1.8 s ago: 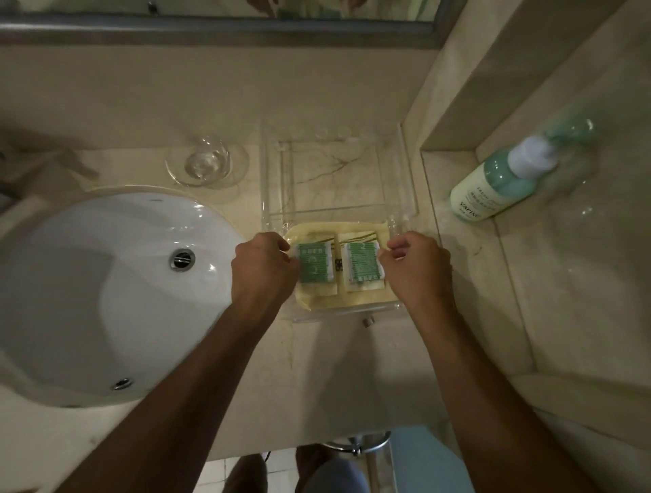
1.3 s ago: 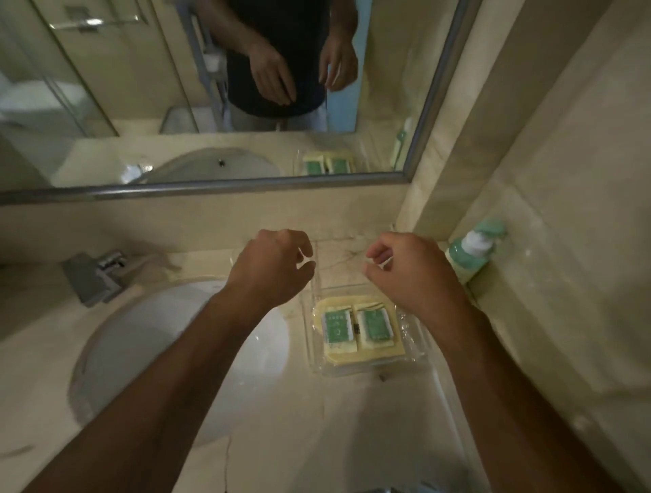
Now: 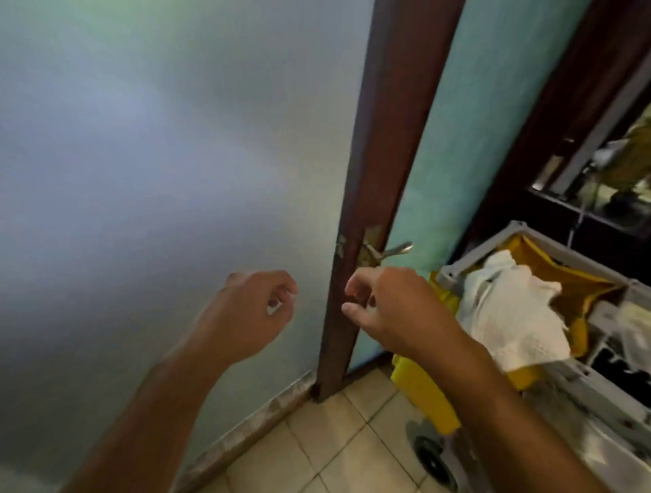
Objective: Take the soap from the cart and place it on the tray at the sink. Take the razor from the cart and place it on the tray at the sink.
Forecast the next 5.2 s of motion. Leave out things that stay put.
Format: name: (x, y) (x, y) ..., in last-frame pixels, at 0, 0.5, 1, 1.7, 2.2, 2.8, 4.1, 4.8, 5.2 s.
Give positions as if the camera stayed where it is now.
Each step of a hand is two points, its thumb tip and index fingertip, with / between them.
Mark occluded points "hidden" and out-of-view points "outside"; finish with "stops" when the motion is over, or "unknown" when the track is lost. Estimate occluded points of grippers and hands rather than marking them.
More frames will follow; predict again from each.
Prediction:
clear vanity kit packet with red nail file: hidden hidden (623, 360) (623, 360) (632, 369) (643, 315) outside (567, 219) (519, 184)
clear vanity kit packet with red nail file: hidden hidden hidden hidden hidden (613, 363) outside (610, 237) (557, 195)
left hand: (290, 300)/(297, 297) (568, 302)/(576, 296) outside (636, 350)/(640, 351) (620, 362)/(624, 356) (637, 315)/(628, 312) outside (553, 222)/(558, 220) (511, 188)/(509, 186)
right hand: (337, 306)/(345, 293) (627, 325)/(627, 322) outside outside outside (640, 372)/(638, 383) outside (617, 233)/(614, 228) (561, 191)/(557, 189)

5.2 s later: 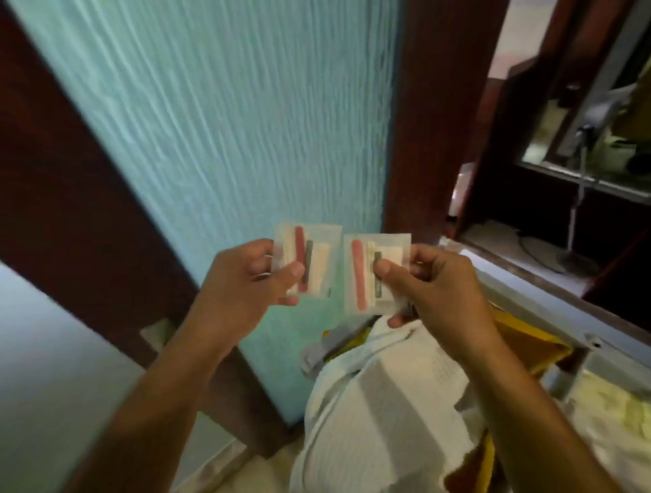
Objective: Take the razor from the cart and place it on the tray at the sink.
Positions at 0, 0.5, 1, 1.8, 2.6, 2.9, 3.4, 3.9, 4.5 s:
clear vanity kit packet with red nail file: (308, 260) outside hidden hidden hidden hidden hidden hidden hidden
clear vanity kit packet with red nail file: (376, 272) outside hidden hidden hidden outside outside outside hidden
left hand: (296, 270)/(298, 262) outside unknown
right hand: (381, 265)/(379, 260) outside unknown

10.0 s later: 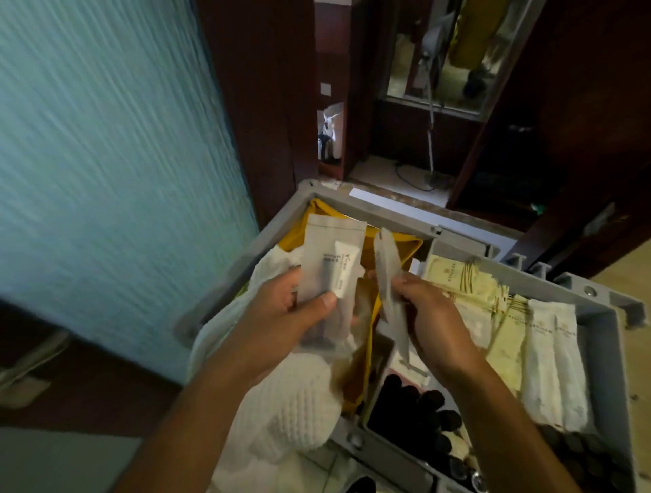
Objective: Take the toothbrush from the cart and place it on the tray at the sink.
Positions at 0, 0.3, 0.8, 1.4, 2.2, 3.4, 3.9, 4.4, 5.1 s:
frosted razor packet with small tube: (330, 283) (217, 318) outside hidden hidden hidden hidden hidden hidden
frosted razor packet with small tube: (392, 293) (276, 337) outside hidden hidden hidden hidden hidden hidden
left hand: (336, 294)/(335, 271) (211, 345)/(222, 313) outside unknown
right hand: (395, 277)/(369, 283) (283, 319)/(282, 309) outside unknown

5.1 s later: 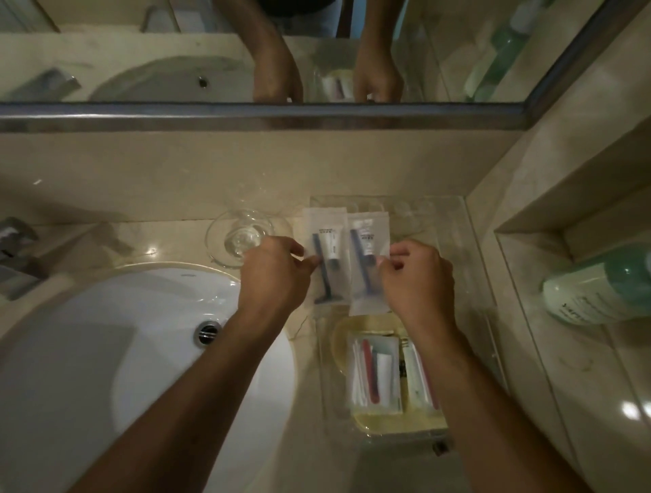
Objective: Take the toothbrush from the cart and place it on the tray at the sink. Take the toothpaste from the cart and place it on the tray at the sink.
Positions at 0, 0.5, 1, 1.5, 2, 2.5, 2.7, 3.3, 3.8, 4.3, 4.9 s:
left hand: (318, 253)/(301, 248) (320, 255)/(306, 242) (314, 247)/(301, 233) (374, 231)/(360, 194) unknown
right hand: (384, 255)/(385, 251) (390, 246)/(391, 246) (410, 249)/(410, 240) (593, 278)/(579, 253) unknown

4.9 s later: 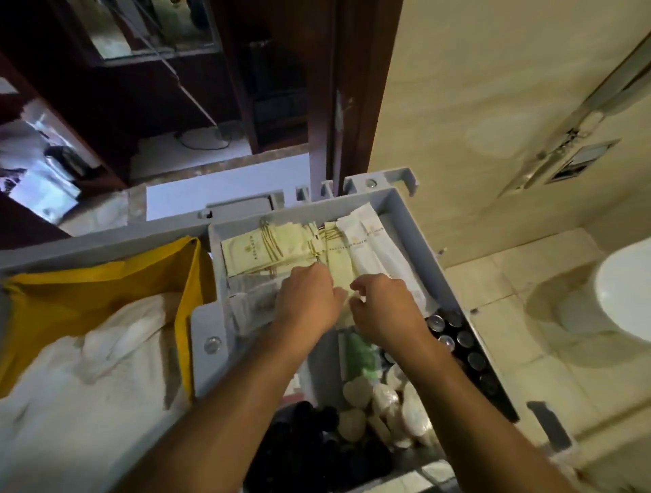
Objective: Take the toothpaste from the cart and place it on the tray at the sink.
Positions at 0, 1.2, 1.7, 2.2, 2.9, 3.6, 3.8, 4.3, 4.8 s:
long yellow packet with gold stripes: (340, 264) (284, 260) (275, 262) (278, 242) (175, 276) hidden hidden hidden hidden
long yellow packet with gold stripes: hidden (331, 250) (337, 277) (328, 267) (226, 256) hidden hidden hidden hidden
left hand: (339, 283)/(328, 282) (286, 275)/(280, 284) (274, 285)/(275, 280) (280, 244)/(310, 259) (151, 279)/(168, 266) unknown
right hand: (352, 295)/(351, 282) (332, 283)/(342, 274) (336, 278)/(348, 287) (334, 255)/(330, 250) (232, 271)/(223, 253) unknown

